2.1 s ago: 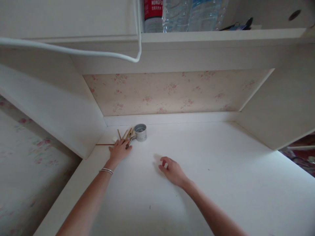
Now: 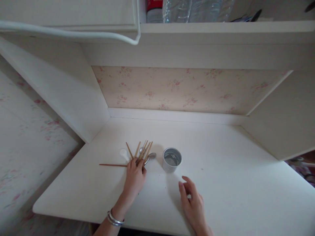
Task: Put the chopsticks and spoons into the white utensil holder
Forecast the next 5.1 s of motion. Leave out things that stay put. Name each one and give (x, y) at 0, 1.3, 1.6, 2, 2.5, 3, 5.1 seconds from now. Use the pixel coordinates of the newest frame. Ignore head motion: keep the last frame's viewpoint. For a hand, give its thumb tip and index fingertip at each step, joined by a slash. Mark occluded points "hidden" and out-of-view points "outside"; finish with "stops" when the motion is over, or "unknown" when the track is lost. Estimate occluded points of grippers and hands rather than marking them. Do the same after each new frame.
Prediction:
white utensil holder: (172, 160) (172, 161) (170, 164) (169, 165) (169, 166) (169, 167) (164, 170)
dark brown chopstick: (117, 165) (118, 167) (115, 168) (141, 153) (165, 149) (166, 150) (165, 146)
dark brown chopstick: (132, 157) (133, 167) (133, 167) (133, 167) (133, 167) (133, 167) (167, 152)
light bamboo chopstick: (136, 153) (130, 166) stops
oval metal spoon: (148, 160) (146, 167) stops
long-handled round metal spoon: (141, 153) (131, 165) stops
left hand: (142, 167)/(145, 161) (121, 163)/(120, 168) (118, 161)/(114, 160) (142, 148)/(137, 143) (168, 146)/(168, 148) (167, 152)/(167, 149) (172, 181)/(167, 158)
right hand: (180, 185)/(180, 178) (165, 166)/(176, 154) (162, 169)/(171, 159) (161, 173)/(170, 161) (162, 174)/(171, 159) (162, 174)/(170, 159) (161, 155)/(159, 159)

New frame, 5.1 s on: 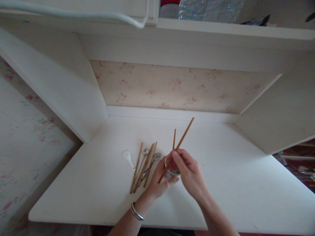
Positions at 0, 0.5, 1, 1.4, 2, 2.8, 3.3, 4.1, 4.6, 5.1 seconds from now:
light bamboo chopstick: (136, 167) (136, 167) (136, 167) (136, 167) (136, 167) (136, 167) (136, 167) (139, 164) (158, 155) (174, 141)
left hand: (180, 178)/(173, 156) (180, 180)/(172, 157) (180, 180)/(172, 157) (180, 180)/(172, 157) (180, 179)/(174, 157) (179, 175)/(173, 157) (145, 170)/(145, 172) (139, 156)/(138, 161) (152, 145)/(153, 145) (169, 136)/(170, 135)
right hand: (173, 153)/(169, 157) (178, 151)/(174, 155) (177, 153)/(172, 152) (177, 150)/(173, 153) (178, 152)/(173, 154) (178, 167)/(180, 153) (170, 173)/(181, 156) (170, 174)/(180, 157) (171, 172)/(178, 157) (170, 174)/(177, 157)

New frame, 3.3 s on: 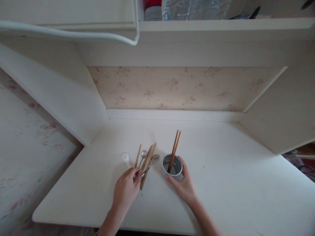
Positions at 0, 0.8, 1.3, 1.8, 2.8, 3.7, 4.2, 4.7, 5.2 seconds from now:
light bamboo chopstick: (137, 162) (134, 167) (145, 157) (163, 143) (172, 152) (168, 152) hidden hidden hidden
light bamboo chopstick: (149, 166) (149, 166) (149, 166) (149, 166) (149, 166) (149, 166) (149, 166) (149, 156) (148, 159)
left hand: (141, 173)/(142, 174) (136, 158)/(136, 164) (146, 147)/(148, 147) (163, 137)/(165, 136) (168, 163)/(167, 152) (176, 181)/(171, 159) unknown
right hand: (168, 176)/(178, 157) (168, 177)/(178, 158) (167, 175)/(175, 159) (167, 177)/(174, 159) (168, 178)/(176, 158) (175, 181)/(181, 155) (150, 174)/(147, 173) (135, 167)/(140, 155) (145, 162)/(143, 157)

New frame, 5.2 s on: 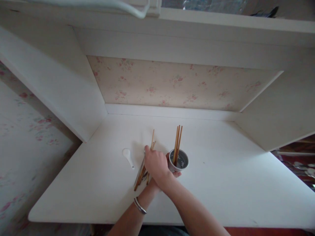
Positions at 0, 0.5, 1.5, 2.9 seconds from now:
light bamboo chopstick: (151, 155) (193, 143) (180, 148) hidden
left hand: (180, 173)/(177, 160) (182, 176)/(178, 155) (183, 177)/(178, 156) (162, 167)/(164, 164)
right hand: (149, 158)/(147, 154) (192, 145)/(193, 138) (182, 148)/(178, 148) (173, 172)/(180, 154)

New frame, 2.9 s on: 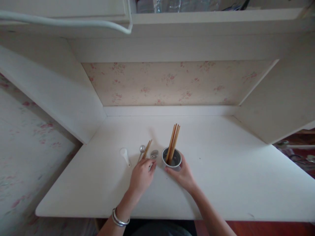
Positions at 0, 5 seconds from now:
light bamboo chopstick: (147, 152) (142, 164)
right hand: (166, 168)/(173, 150) (143, 158)/(142, 153)

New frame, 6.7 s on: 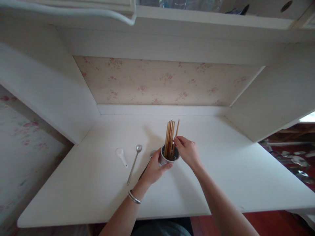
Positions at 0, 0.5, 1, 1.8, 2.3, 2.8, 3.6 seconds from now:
oval metal spoon: (147, 167) (147, 167) (150, 162) (153, 157) (170, 140) (172, 142) (169, 147)
left hand: (173, 165)/(168, 148) (173, 165)/(168, 148) (164, 167)/(162, 153) (147, 159)/(147, 163) (160, 139)/(159, 139) (164, 145)/(164, 144) (175, 167)/(168, 147)
right hand: (176, 138)/(173, 139) (175, 141)/(173, 138) (166, 163)/(174, 145) stops

